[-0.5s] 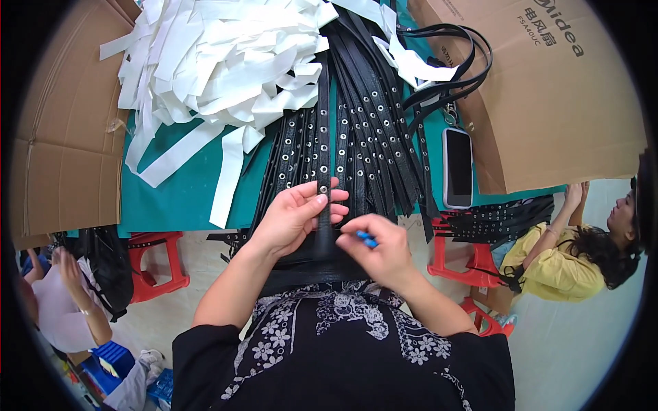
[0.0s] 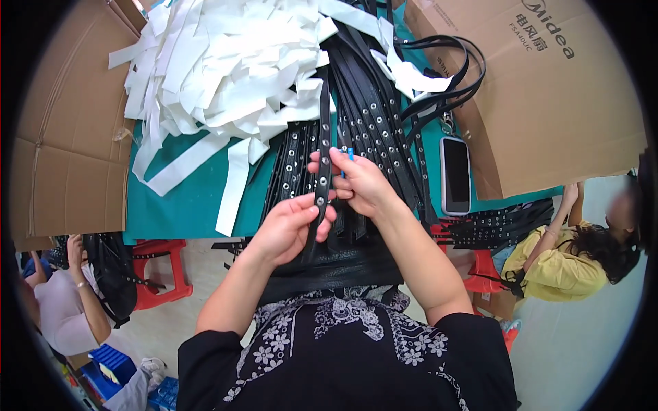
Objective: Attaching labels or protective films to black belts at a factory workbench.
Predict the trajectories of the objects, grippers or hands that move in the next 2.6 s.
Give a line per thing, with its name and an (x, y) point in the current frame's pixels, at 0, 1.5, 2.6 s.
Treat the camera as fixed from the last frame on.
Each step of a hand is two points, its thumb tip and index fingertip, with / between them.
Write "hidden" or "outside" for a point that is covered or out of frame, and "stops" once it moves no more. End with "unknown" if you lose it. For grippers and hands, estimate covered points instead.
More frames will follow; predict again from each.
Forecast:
black belt with metal eyelets: (324, 144) (401, 192) (422, 269)
blue thread snips: (349, 160) (428, 174) (543, 255)
left hand: (316, 207)/(334, 198) (326, 255)/(330, 239) (379, 298)/(388, 284)
right hand: (336, 150)/(319, 156) (427, 169)/(407, 153) (530, 232)/(538, 222)

